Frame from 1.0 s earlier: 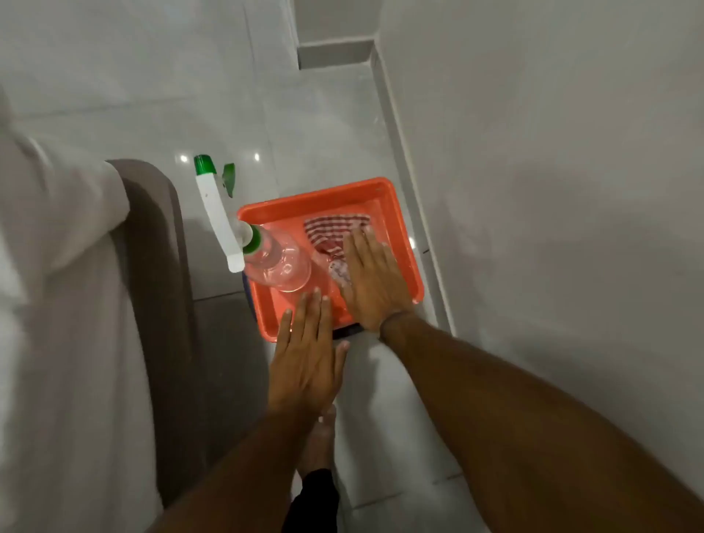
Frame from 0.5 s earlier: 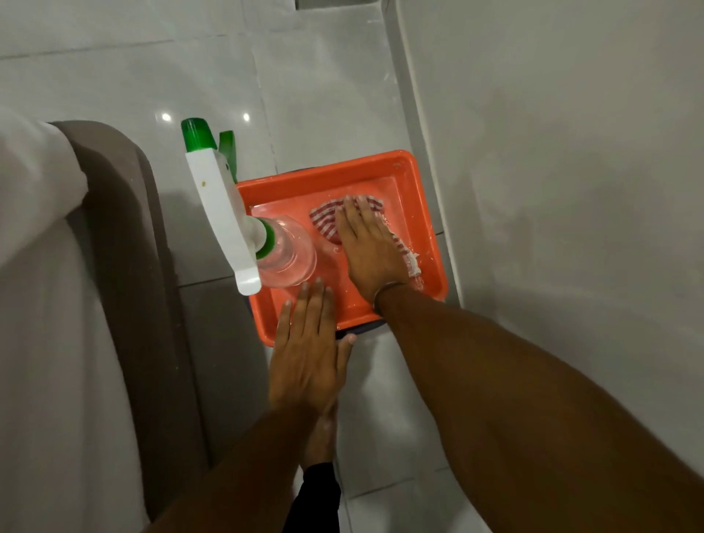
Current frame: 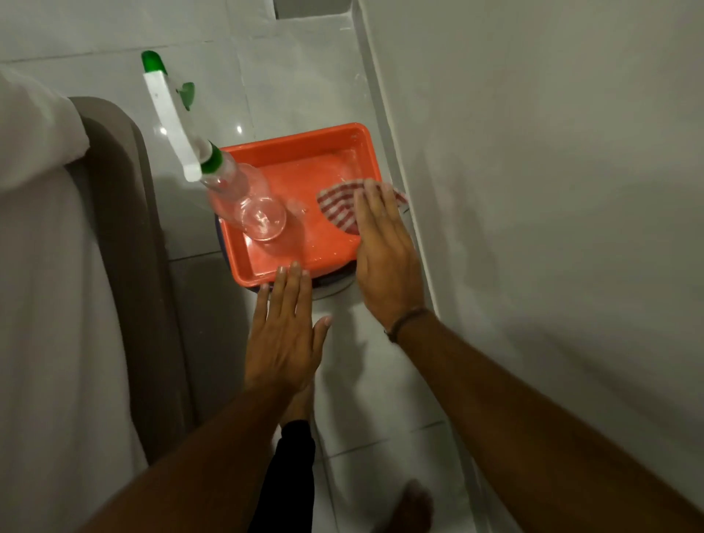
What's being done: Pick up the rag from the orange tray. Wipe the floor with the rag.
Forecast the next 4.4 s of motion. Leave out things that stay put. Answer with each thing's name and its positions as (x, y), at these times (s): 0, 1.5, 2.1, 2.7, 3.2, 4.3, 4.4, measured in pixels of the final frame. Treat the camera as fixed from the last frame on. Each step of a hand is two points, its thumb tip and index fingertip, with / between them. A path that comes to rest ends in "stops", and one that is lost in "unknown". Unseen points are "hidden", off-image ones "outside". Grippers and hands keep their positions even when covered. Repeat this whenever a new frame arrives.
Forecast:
red and white checkered rag: (357, 207) (402, 311) (415, 362) (431, 428) (402, 309) (413, 351) (423, 392)
left hand: (326, 313)/(300, 273) (365, 374)/(353, 347) stops
right hand: (365, 227)/(367, 194) (402, 324)/(408, 303) (416, 377)/(421, 356) (427, 437)/(436, 416) (400, 324)/(410, 304) (415, 370)/(422, 351) (422, 403)/(430, 383)

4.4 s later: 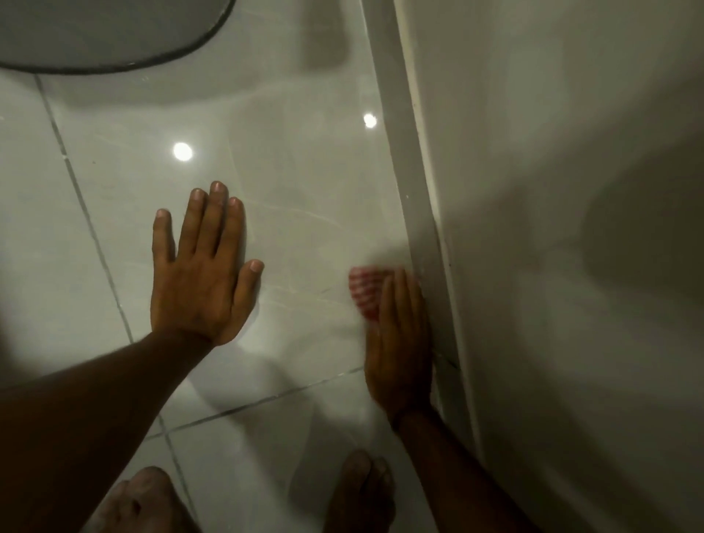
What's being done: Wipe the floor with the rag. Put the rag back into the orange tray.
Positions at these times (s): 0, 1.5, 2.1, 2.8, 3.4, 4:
red and white checkered rag: (380, 293) (392, 347) (369, 255) (463, 378) hidden hidden
left hand: (251, 257)/(223, 197) (250, 259)/(225, 199) (250, 257)/(226, 198) outside unknown
right hand: (377, 315)/(395, 276) (383, 362)/(400, 331) (386, 288)/(389, 255) (521, 449)/(489, 355) unknown

